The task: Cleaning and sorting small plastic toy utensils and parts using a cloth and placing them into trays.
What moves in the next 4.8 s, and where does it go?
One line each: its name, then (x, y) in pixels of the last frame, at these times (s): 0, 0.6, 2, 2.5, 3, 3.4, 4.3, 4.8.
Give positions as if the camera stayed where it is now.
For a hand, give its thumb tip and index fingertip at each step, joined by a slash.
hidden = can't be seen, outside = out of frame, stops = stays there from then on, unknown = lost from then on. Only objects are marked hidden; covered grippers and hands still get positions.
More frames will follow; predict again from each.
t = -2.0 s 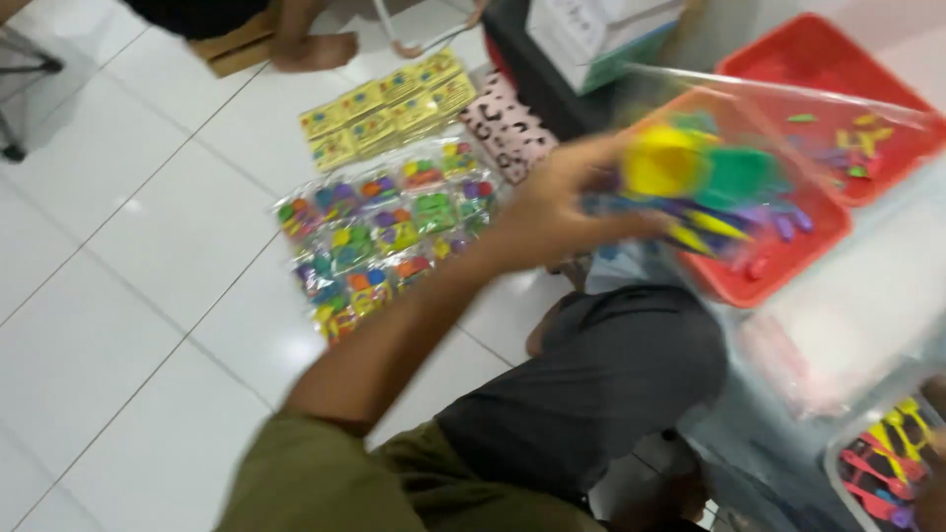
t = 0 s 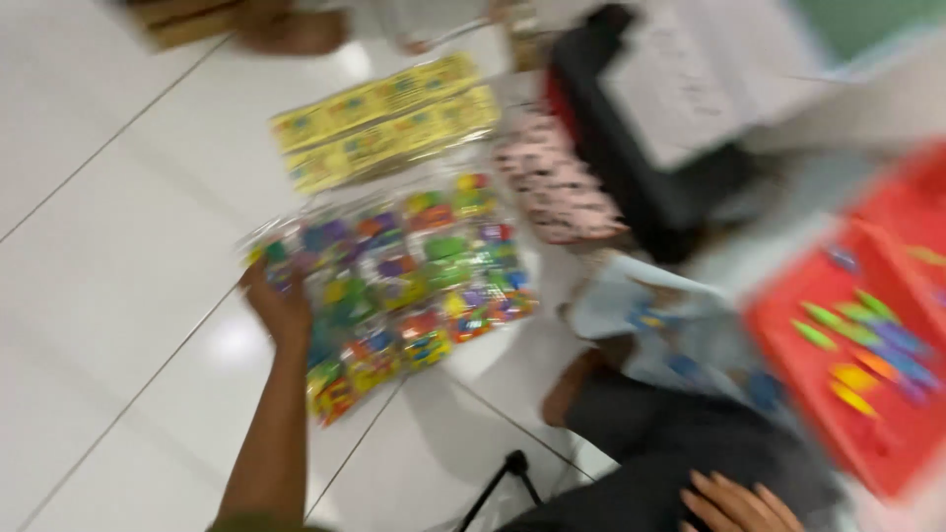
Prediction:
left hand: (297, 267)/(265, 258) outside outside outside outside outside outside outside
right hand: (681, 523)/(696, 497) outside outside outside outside outside outside outside

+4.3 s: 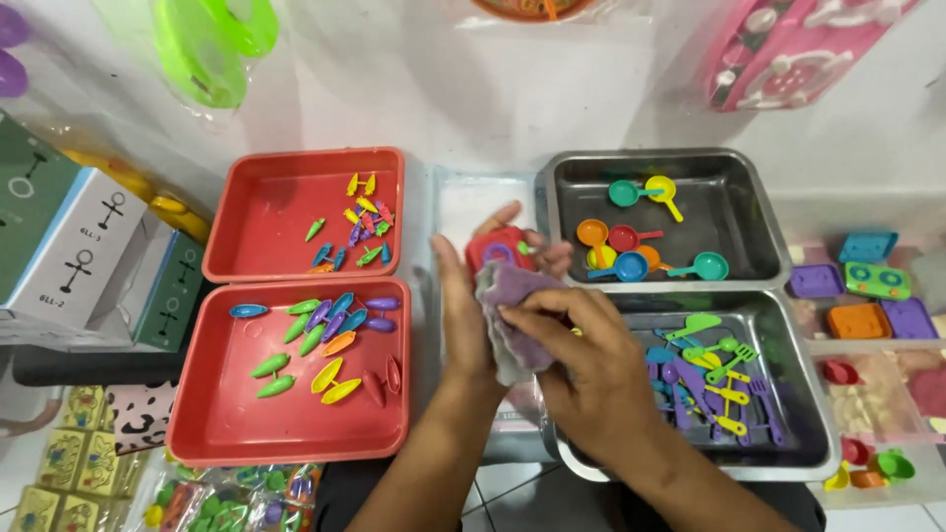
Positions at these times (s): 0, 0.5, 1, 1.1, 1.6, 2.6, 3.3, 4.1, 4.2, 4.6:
red toy stove with purple burners: (501, 262) (509, 286) (497, 308) (495, 312) (485, 331) (496, 313) (475, 296) (450, 276) (464, 274) (462, 282)
purple and grey cloth: (517, 316) (561, 282) (585, 281) (579, 287) (549, 290) (555, 274) (587, 279) (516, 313) (531, 304) (551, 291)
left hand: (431, 239)/(511, 203) (471, 249)/(555, 216) (527, 270)/(583, 321) (529, 268)/(576, 329) (469, 239)/(515, 216) (465, 260)/(525, 227) (479, 262)/(566, 234) (389, 249)/(481, 204) (398, 254)/(509, 213) (448, 255)/(523, 210)
right hand: (552, 360)/(510, 311) (581, 322)/(542, 276) (594, 310)/(558, 280) (586, 310)/(552, 279) (541, 327)/(504, 295) (564, 343)/(526, 271) (551, 362)/(520, 287) (508, 383)/(467, 334) (510, 382)/(477, 321) (521, 370)/(497, 305)

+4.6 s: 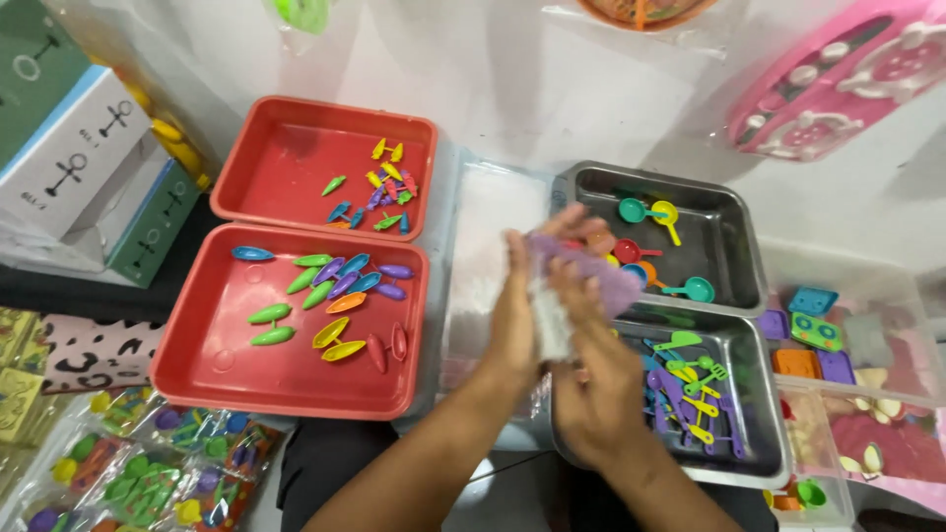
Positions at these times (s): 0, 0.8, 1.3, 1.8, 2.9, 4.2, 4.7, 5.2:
red toy stove with purple burners: (547, 258) (554, 270) (563, 332) (511, 256) (587, 304) (617, 320) (642, 284) (541, 272)
purple and grey cloth: (573, 293) (576, 293) (606, 296) (536, 321) (620, 269) (644, 282) (703, 261) (558, 336)
left hand: (504, 236)/(577, 208) (524, 253)/(604, 219) (534, 252)/(603, 224) (439, 208)/(523, 190) (565, 262)/(612, 240) (509, 215)/(552, 196) (610, 282)/(578, 262) (524, 241)/(535, 219)
right hand: (557, 358)/(548, 292) (583, 342)/(580, 275) (589, 356)/(573, 301) (566, 372)/(533, 311) (614, 308)/(603, 262) (634, 297)/(641, 292) (692, 253)/(707, 277) (558, 361)/(561, 308)

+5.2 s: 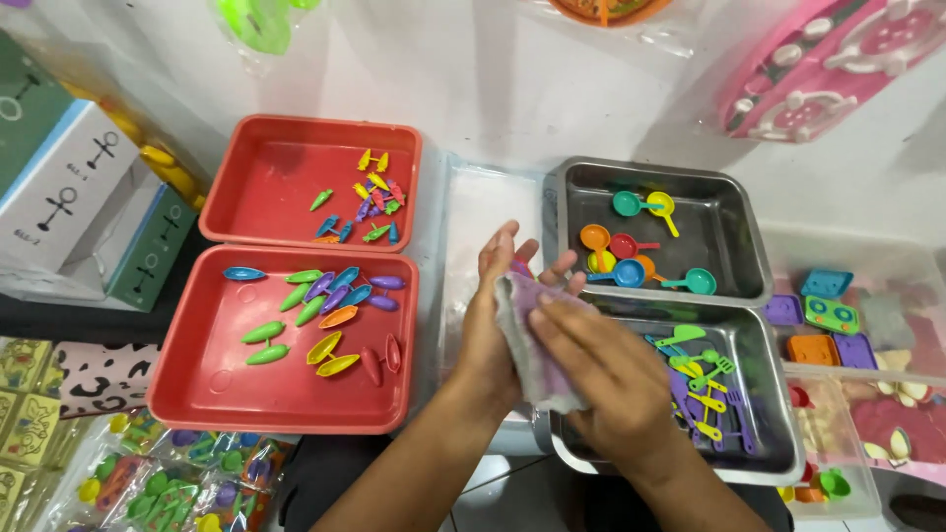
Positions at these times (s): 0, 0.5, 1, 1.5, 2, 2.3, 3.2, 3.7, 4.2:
red toy stove with purple burners: (522, 273) (552, 266) (564, 309) (519, 241) (487, 252) (499, 251) (541, 247) (522, 286) (510, 250)
purple and grey cloth: (538, 340) (530, 338) (620, 278) (540, 302) (507, 324) (568, 291) (550, 315) (568, 279) (513, 331)
left hand: (500, 244)/(514, 219) (524, 241)/(570, 192) (549, 262)/(577, 211) (481, 228)/(519, 202) (455, 222)/(489, 192) (531, 259)/(578, 212) (510, 242)/(565, 202) (503, 220)/(528, 193) (448, 229)/(530, 201)
right hand: (541, 365)/(539, 312) (562, 388)/(523, 303) (618, 321)/(614, 272) (576, 356)/(539, 281) (536, 376)/(497, 312) (578, 347)/(555, 262) (571, 372)/(549, 292) (579, 322)/(557, 304) (541, 375)/(515, 302)

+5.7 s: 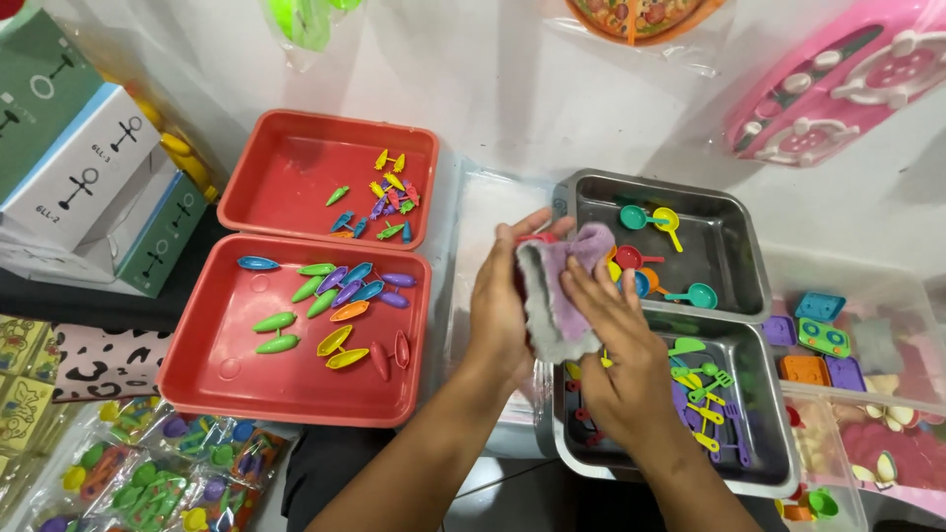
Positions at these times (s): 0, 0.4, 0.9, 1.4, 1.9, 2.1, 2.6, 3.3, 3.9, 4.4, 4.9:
red toy stove with purple burners: (538, 245) (508, 261) (517, 257) (552, 287) (580, 323) (580, 320) (567, 279) (575, 346) (580, 294) (563, 278) (528, 276)
purple and grey cloth: (562, 293) (533, 320) (624, 303) (686, 289) (647, 341) (630, 327) (579, 356) (615, 343) (607, 342) (572, 373) (605, 341)
left hand: (498, 232)/(546, 211) (459, 225)/(499, 215) (469, 208)/(517, 189) (536, 229)/(574, 222) (578, 251)/(596, 332) (574, 253)/(585, 332) (541, 238)/(597, 236) (581, 257)/(632, 273) (557, 248)/(603, 234) (528, 246)/(582, 223) (448, 229)/(528, 197)
right hand: (595, 361)/(562, 278) (572, 390)/(526, 321) (630, 336)/(648, 293) (663, 294)/(694, 279) (604, 325)/(623, 289) (611, 312)/(620, 276) (557, 343)/(565, 306) (594, 325)/(601, 291) (587, 329)/(591, 296) (555, 371)/(556, 321) (581, 342)/(588, 296)

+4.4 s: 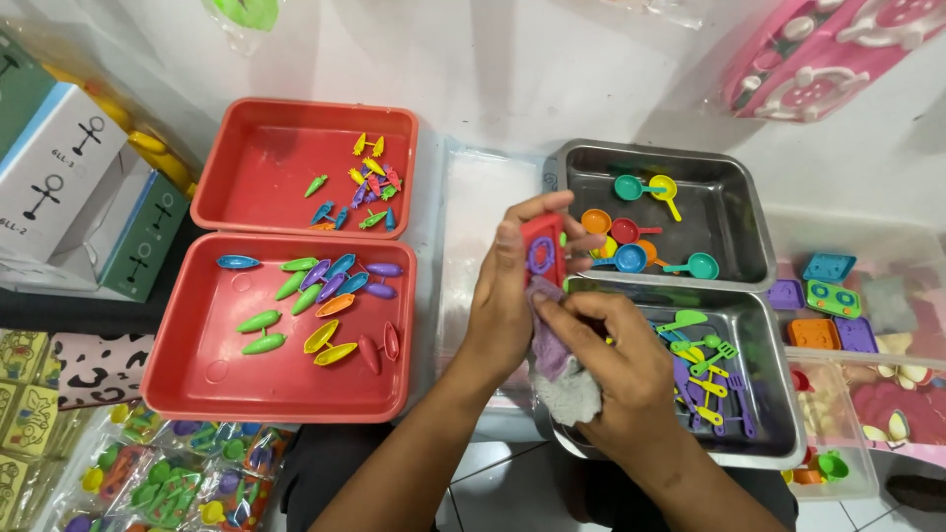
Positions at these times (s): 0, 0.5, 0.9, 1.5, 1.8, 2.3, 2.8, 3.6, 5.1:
red toy stove with purple burners: (544, 259) (506, 259) (502, 252) (547, 275) (574, 282) (526, 253) (507, 252) (522, 269) (601, 243)
purple and grey cloth: (559, 359) (594, 322) (561, 343) (590, 314) (618, 298) (537, 344) (535, 352) (577, 323) (713, 272)
left hand: (502, 227)/(563, 198) (416, 214)/(501, 172) (429, 208)/(509, 172) (493, 216)/(571, 194) (551, 236)/(601, 263) (463, 226)/(535, 199) (435, 210)/(477, 168) (467, 222)/(530, 185) (609, 264)/(592, 201)
right hand: (542, 358)/(538, 305) (570, 324)/(574, 275) (547, 345)/(545, 291) (570, 312)/(579, 267) (595, 288)/(605, 248) (540, 356)/(522, 299) (520, 358)/(517, 318) (565, 336)/(568, 273) (736, 231)/(724, 233)

